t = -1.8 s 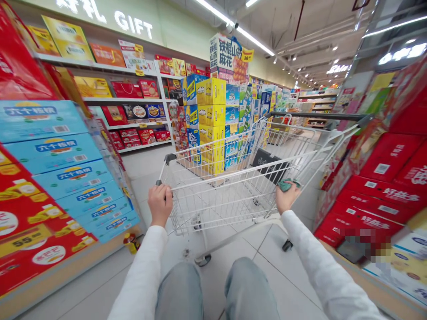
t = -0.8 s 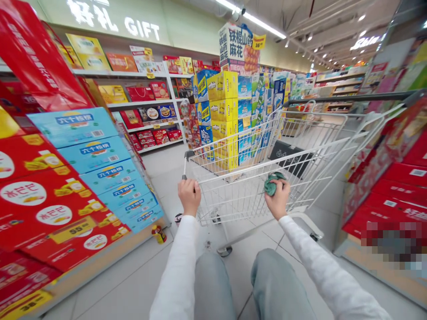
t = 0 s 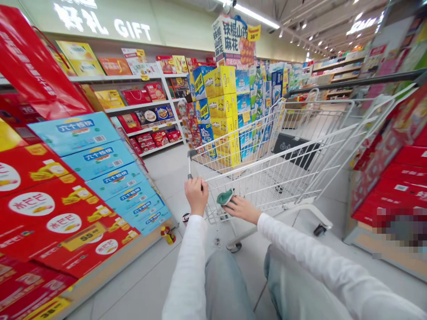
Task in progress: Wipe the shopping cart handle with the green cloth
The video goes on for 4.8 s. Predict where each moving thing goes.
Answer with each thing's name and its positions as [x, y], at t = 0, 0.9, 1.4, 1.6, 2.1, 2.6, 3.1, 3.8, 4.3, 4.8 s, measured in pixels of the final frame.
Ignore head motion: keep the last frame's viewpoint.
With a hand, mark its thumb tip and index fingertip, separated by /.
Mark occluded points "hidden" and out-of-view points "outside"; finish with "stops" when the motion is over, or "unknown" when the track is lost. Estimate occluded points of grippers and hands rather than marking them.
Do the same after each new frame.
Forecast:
green cloth with daisy: [225, 198] [247, 186] [246, 188] [280, 173] [261, 183] [251, 191] [326, 161] [276, 178] [314, 167] [299, 173]
right hand: [229, 209]/[222, 210] [237, 193]/[241, 181] [256, 195]/[248, 198] [283, 181]/[277, 175] [257, 188]/[262, 180] [262, 198]/[251, 193] [314, 168]/[323, 159] [273, 186]/[271, 177] [308, 176]/[311, 167] [291, 180]/[296, 170]

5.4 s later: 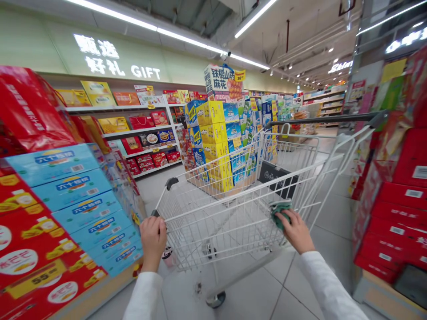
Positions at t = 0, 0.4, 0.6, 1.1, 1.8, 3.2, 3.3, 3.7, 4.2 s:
green cloth with daisy: [280, 212] [289, 223] [278, 224] [257, 236] [273, 229] [299, 224] [293, 224] [270, 227] [190, 284]
right hand: [286, 224]/[275, 215] [278, 225]/[287, 218] [265, 228]/[274, 220] [261, 248]/[253, 235] [262, 231]/[272, 230] [293, 223]/[300, 220] unknown

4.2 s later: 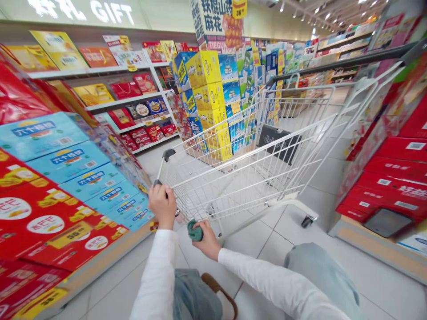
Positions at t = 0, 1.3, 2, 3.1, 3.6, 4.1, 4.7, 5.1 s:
green cloth with daisy: [195, 231] [290, 176] [241, 182] [241, 181] [240, 178] [240, 178] [268, 171] [237, 179]
left hand: [168, 187]/[171, 195] [167, 189]/[171, 196] [166, 191]/[169, 198] [163, 189]/[168, 194] [167, 180]/[171, 188] stops
right hand: [196, 242]/[193, 229] [286, 174]/[295, 173] [248, 186]/[243, 174] [244, 189]/[236, 179] [242, 187]/[237, 177] [242, 187]/[238, 175] [265, 176]/[270, 164] [234, 186]/[238, 177]

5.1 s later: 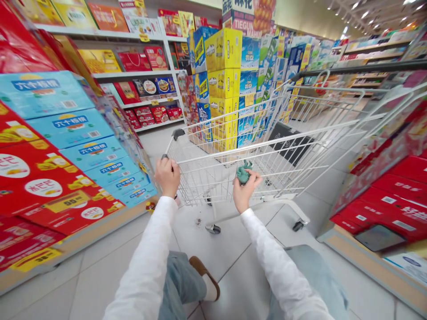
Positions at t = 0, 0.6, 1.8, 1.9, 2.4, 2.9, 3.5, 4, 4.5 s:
green cloth with daisy: [244, 172] [312, 161] [302, 133] [303, 135] [277, 132] [344, 162] [292, 173] [270, 222] [313, 180]
white wire shopping cart: [254, 155] [254, 153] [245, 162] [244, 163] [237, 155] [233, 147] [229, 150] [224, 152] [218, 156]
left hand: [173, 162]/[176, 170] [165, 160]/[169, 168] [162, 164]/[163, 172] [161, 165]/[163, 173] [165, 147]/[165, 143] [203, 142]/[191, 129] [239, 126]/[221, 121] unknown
right hand: [240, 180]/[245, 171] [309, 166]/[325, 157] [304, 137]/[299, 129] [305, 138]/[300, 130] [280, 129]/[278, 126] [351, 155]/[347, 141] [306, 160]/[304, 144] [287, 207]/[272, 174] [320, 174]/[334, 159]

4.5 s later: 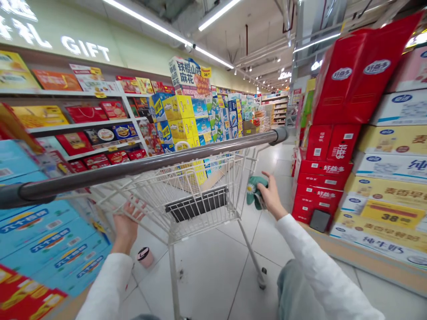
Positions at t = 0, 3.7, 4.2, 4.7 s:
green cloth with daisy: [256, 191] [178, 191] [169, 212] [182, 207]
white wire shopping cart: [187, 191] [204, 205] [209, 211] [206, 212]
right hand: [257, 186]/[262, 174] [167, 179]/[170, 186] [160, 207]/[162, 195] [177, 198]/[184, 186]

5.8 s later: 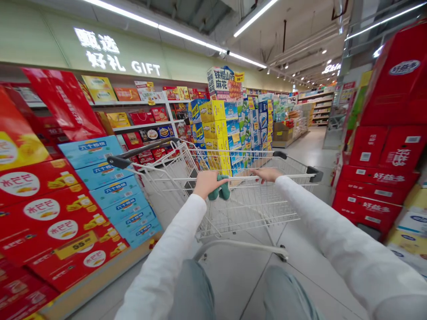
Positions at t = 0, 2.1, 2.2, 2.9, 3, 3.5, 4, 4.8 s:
green cloth with daisy: [220, 188] [230, 188] [231, 188] [203, 187] [196, 188] [175, 179] [179, 178] [186, 183]
left hand: [229, 180]/[215, 178] [229, 172]/[224, 177] [230, 173]/[225, 177] [207, 178]/[200, 178] [200, 177]/[194, 178] [176, 164]/[171, 170] [186, 163]/[177, 171] [190, 174]/[184, 178]
right hand: [248, 169]/[252, 179] [272, 193]/[273, 192] [271, 193]/[273, 192] [268, 193]/[270, 192] stops

